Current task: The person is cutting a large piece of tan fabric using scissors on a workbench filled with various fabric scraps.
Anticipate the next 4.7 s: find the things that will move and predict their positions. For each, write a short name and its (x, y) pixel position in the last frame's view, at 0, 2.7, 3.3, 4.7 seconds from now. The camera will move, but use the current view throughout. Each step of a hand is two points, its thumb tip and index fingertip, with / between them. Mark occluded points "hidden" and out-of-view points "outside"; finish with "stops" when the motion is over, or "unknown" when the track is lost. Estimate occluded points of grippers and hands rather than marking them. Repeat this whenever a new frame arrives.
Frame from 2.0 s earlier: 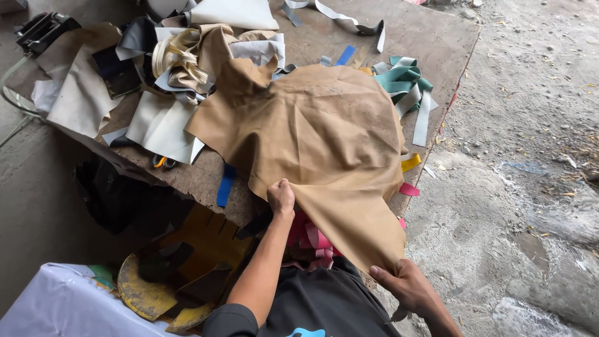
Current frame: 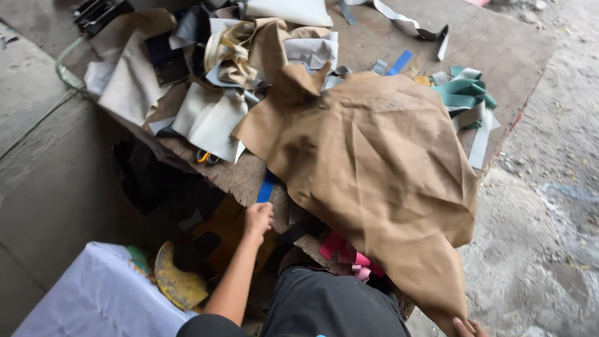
orange-handled scissors: (206, 157) (257, 254) (312, 245) (330, 215)
left hand: (270, 205)/(273, 206) (248, 278)/(247, 278) (307, 266)/(299, 273) (313, 243)/(311, 247)
right hand: (454, 318)/(459, 318) (333, 220)/(330, 219) (329, 224)/(329, 224) (324, 226)/(318, 225)

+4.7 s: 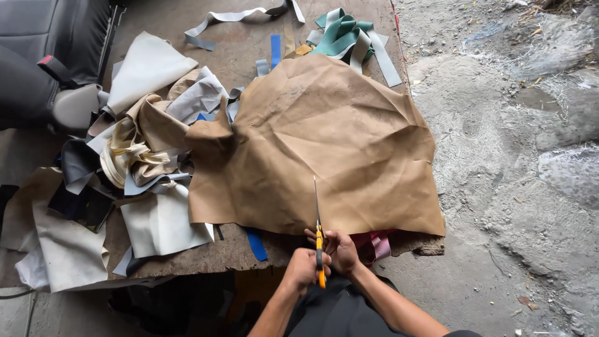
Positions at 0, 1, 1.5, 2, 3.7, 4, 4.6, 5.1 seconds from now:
large tan fabric sheet: (323, 154) hidden hidden (374, 132) (293, 150) (297, 164) stops
orange-handled scissors: (319, 234) (283, 47) (262, 103) (154, 120) (190, 219) (270, 261) (308, 286) (325, 262)
irregular tan fabric piece: hidden hidden (265, 131) (225, 144) (176, 178) stops
left hand: (328, 259)/(330, 265) (295, 57)/(295, 62) (259, 126)/(248, 125) (182, 141)/(167, 127) (218, 210)/(226, 212) (277, 267)/(278, 273) (305, 319)/(303, 311) unknown

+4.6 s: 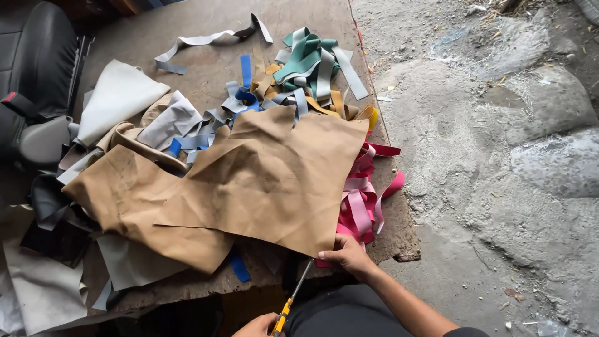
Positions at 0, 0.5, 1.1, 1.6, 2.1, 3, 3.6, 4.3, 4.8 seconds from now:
large tan fabric sheet: (271, 183) (268, 184) (277, 187) (281, 178) (279, 181) (284, 181) (276, 186) (270, 191) (271, 193)
orange-handled scissors: (288, 303) (302, 278) (320, 244) (416, 184) (407, 187) (420, 171) (403, 176) (381, 174) (375, 175)
tan fabric corner trimming: hidden hidden hidden hidden hidden hidden (374, 141) (377, 154) (383, 163)
right hand: (318, 256)/(315, 244) (344, 201)/(346, 200) (362, 119)/(364, 123) (377, 114)/(374, 107) (368, 122)/(371, 123) (384, 130)/(378, 118) (384, 156)/(380, 147) (393, 171)/(387, 169) (402, 178)/(394, 177)

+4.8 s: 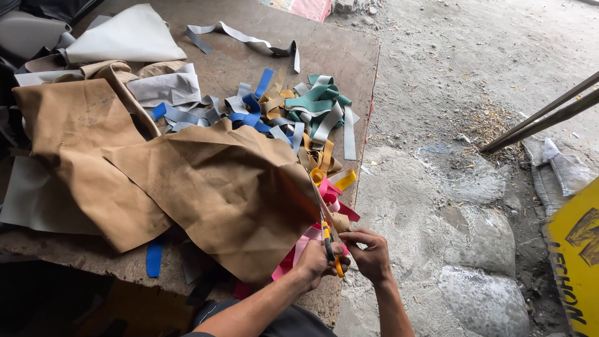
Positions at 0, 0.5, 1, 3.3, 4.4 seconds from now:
large tan fabric sheet: (225, 197) (226, 197) (223, 192) (227, 197) (238, 195)
orange-handled scissors: (325, 227) (318, 221) (310, 215) (186, 282) (189, 315)
left hand: (343, 250)/(345, 252) (333, 245)/(335, 247) (322, 236)/(322, 239) (181, 304)/(184, 288) outside
right hand: (346, 241)/(340, 236) (345, 247)/(341, 244) (350, 255)/(343, 251) (265, 278)/(272, 271) (242, 284)/(244, 285)

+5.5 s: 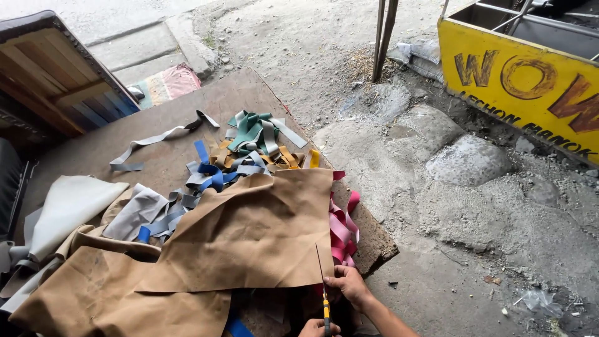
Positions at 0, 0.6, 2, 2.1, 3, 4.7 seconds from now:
orange-handled scissors: (325, 298) (323, 297) (323, 249) (325, 248) (330, 208) hidden
long tan fabric strip: hidden hidden (334, 244) (336, 244) (351, 231) hidden
left hand: (338, 329)/(340, 331) (335, 328)/(334, 331) (329, 263)/(332, 268) (329, 255)/(332, 260) (334, 219)/(333, 222) unknown
right hand: (323, 279)/(323, 274) (323, 279)/(323, 274) (341, 286)/(339, 281) (342, 286)/(341, 282) (368, 288)/(367, 287) (334, 258)/(338, 263)

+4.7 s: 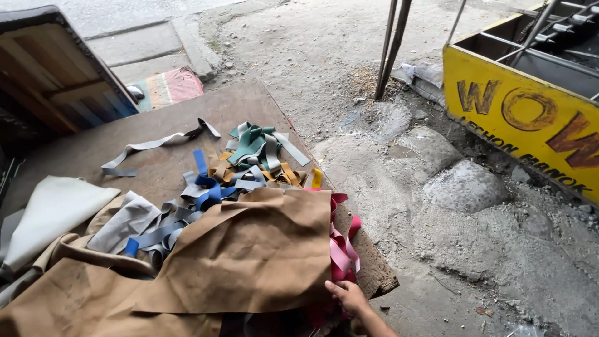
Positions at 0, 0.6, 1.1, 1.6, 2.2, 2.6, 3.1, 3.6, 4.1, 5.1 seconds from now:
orange-handled scissors: hidden hidden (304, 334) (315, 326) (324, 309) (320, 296) (318, 276) (320, 258) (326, 237) (308, 235)
long tan fabric strip: hidden hidden hidden hidden hidden hidden (329, 280) (333, 269) (338, 265) (351, 266)
right hand: (326, 282)/(329, 286) (323, 284)/(330, 287) (321, 305)/(319, 296) (322, 295)/(322, 291) (328, 307)/(328, 306) (328, 320)/(328, 314) (332, 327)/(331, 322) (342, 329)/(338, 324) (350, 333)/(345, 328) (358, 315)/(355, 317)

